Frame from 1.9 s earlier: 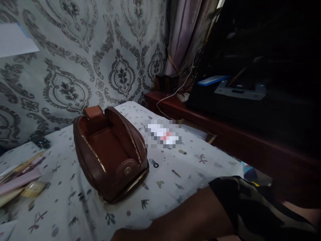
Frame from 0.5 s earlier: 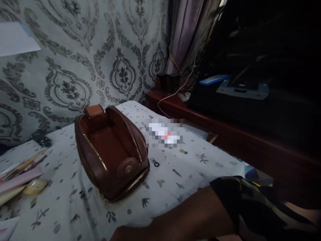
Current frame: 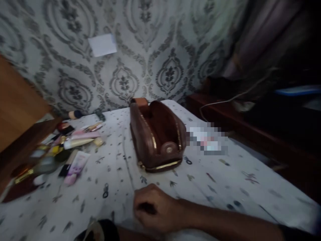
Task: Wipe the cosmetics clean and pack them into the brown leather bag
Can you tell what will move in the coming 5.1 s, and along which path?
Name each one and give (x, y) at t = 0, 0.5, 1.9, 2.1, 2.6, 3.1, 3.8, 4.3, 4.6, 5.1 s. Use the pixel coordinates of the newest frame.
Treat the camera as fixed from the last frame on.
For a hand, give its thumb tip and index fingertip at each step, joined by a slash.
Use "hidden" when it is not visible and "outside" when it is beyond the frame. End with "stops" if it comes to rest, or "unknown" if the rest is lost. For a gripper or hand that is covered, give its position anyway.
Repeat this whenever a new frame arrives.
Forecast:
square gold compact case: hidden hidden hidden hidden (43, 140) (43, 140) (40, 131) (37, 124) (43, 140) (90, 164)
right hand: (137, 215)/(142, 220) (133, 205)/(122, 190) (86, 185)/(79, 189) (84, 185)/(79, 189) (83, 184)/(80, 190) (84, 184)/(80, 189) (81, 186)/(78, 189) (79, 185)/(79, 187) (80, 163)/(80, 168) (104, 158)/(100, 159)

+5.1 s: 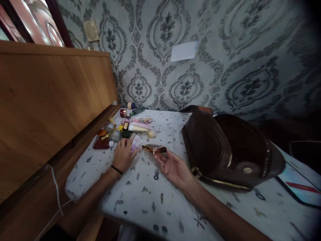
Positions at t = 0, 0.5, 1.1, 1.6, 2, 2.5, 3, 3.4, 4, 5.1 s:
square gold compact case: (154, 149) (157, 152) (157, 153) (163, 159) (157, 153) (157, 154) (158, 153) (159, 153) (167, 155) (164, 160)
white wipe: hidden hidden (126, 121) (151, 150) (147, 146) hidden hidden hidden hidden (160, 143)
pink and white cream tube: (136, 143) (142, 151) (134, 150) stops
left hand: (138, 149)/(134, 141) (132, 144)/(135, 140) (123, 120)/(123, 122) (141, 157)/(142, 160) (145, 146)/(145, 149) (155, 134)/(155, 132) (154, 136)/(153, 131) (157, 132)/(155, 130) (162, 149)/(163, 143) (165, 141)/(163, 146)
right hand: (165, 150)/(160, 149) (157, 159)/(161, 150) (157, 162)/(160, 150) (159, 162)/(160, 151) (159, 162)/(160, 150) (160, 163)/(161, 150) (160, 163)/(160, 151) (160, 163)/(160, 151) (161, 159)/(166, 146) (162, 165)/(161, 152)

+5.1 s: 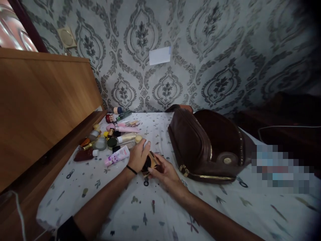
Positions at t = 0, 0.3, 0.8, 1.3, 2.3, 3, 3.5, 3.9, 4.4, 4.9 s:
square gold compact case: (150, 163) (149, 160) (157, 154) (157, 153) hidden (157, 160) (155, 159) (159, 165) (160, 166) (161, 166)
white wipe: (146, 145) (142, 143) (148, 146) (147, 146) (160, 156) (150, 149) (146, 145) (157, 154) (159, 155) (161, 161)
left hand: (150, 142)/(149, 148) (143, 138)/(147, 143) (154, 148)/(150, 137) (152, 144)/(150, 150) (162, 157)/(166, 151) (154, 145)/(157, 149) (150, 143)/(154, 148) (160, 154)/(161, 150) (163, 158)/(164, 147) (170, 179)/(168, 149)
right hand: (148, 168)/(147, 154) (152, 162)/(151, 155) (162, 154)/(159, 151) (161, 152)/(155, 150) (153, 168)/(157, 170) (151, 165)/(153, 165) (155, 158)/(153, 159) (153, 160)/(153, 166) (159, 156)/(155, 163) (161, 152)/(161, 162)

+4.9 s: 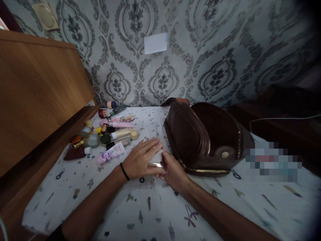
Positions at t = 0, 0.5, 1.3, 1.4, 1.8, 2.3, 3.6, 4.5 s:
square gold compact case: (157, 162) (156, 155) (154, 143) (155, 143) (159, 151) (154, 151) (152, 151) (151, 151)
white wipe: (156, 157) (156, 157) (149, 151) (147, 149) (152, 154) (148, 151) (146, 146) (140, 145)
left hand: (166, 175)/(164, 144) (162, 163)/(163, 147) (154, 151)/(157, 140) (155, 148)/(156, 139) (164, 158)/(163, 144) (162, 154)/(160, 143) (157, 150)/(157, 134) (142, 139)/(147, 130)
right hand: (156, 148)/(156, 158) (157, 149)/(154, 155) (158, 148)/(152, 150) (157, 149)/(152, 150) (157, 148)/(156, 151) (157, 150)/(154, 150) (154, 147)/(148, 156) (154, 149)/(151, 156)

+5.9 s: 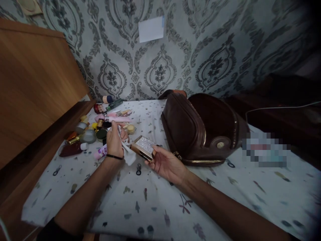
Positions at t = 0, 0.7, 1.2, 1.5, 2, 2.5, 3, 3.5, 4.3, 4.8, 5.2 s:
square gold compact case: (144, 148) (146, 143) (147, 137) (148, 139) (150, 142) (149, 143) (154, 136) (155, 138) (151, 144) stops
white wipe: (127, 151) (138, 142) (140, 134) (144, 135) (138, 146) (143, 137) (142, 140) (140, 144) (150, 140) (155, 145) (150, 143)
left hand: (113, 116)/(123, 126) (140, 132)/(140, 129) (152, 143)/(142, 123) (153, 146)/(150, 125) (142, 132)/(146, 129) (158, 157)/(144, 122) (148, 140)/(149, 126) (144, 137)/(147, 131) (154, 147)/(155, 131) (155, 153)/(167, 144) (156, 151)/(158, 130)
right hand: (150, 146)/(150, 149) (152, 143)/(152, 139) (155, 139)/(153, 142) (154, 141)/(155, 141) (154, 140)/(154, 144) (153, 141)/(153, 141) (156, 140)/(154, 141) (165, 136)/(152, 136) (154, 141)/(152, 141) (155, 140)/(156, 141) (153, 143)/(152, 148)

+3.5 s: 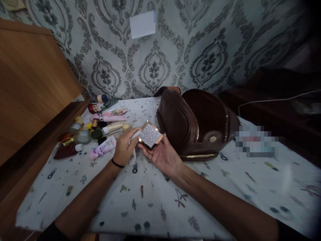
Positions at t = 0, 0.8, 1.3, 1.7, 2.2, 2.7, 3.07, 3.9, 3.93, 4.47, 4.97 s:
square gold compact case: (150, 135) (146, 142) (146, 143) (147, 144) (146, 138) (152, 142) (151, 142) (143, 146) (143, 146) (153, 132) (150, 133)
white wipe: (135, 142) (145, 137) (149, 142) (144, 140) (141, 137) (144, 145) (142, 145) (136, 140) (137, 140) (149, 139) (143, 136)
left hand: (138, 135)/(142, 129) (149, 145)/(149, 129) (150, 150)/(161, 141) (151, 148)/(152, 127) (148, 145)/(145, 127) (146, 146)/(152, 138) (147, 146)/(151, 136) (140, 140)/(144, 130) (140, 140)/(144, 130) (152, 151)/(156, 130) (154, 152)/(146, 124)
right hand: (160, 133)/(148, 133) (149, 138)/(147, 139) (150, 137)/(151, 138) (148, 141)/(147, 145) (152, 134)/(147, 136) (152, 133)/(151, 139) (151, 138)/(152, 137) (147, 145)/(137, 147) (146, 146)/(138, 148) (151, 142)/(146, 145) (156, 140)/(146, 142)

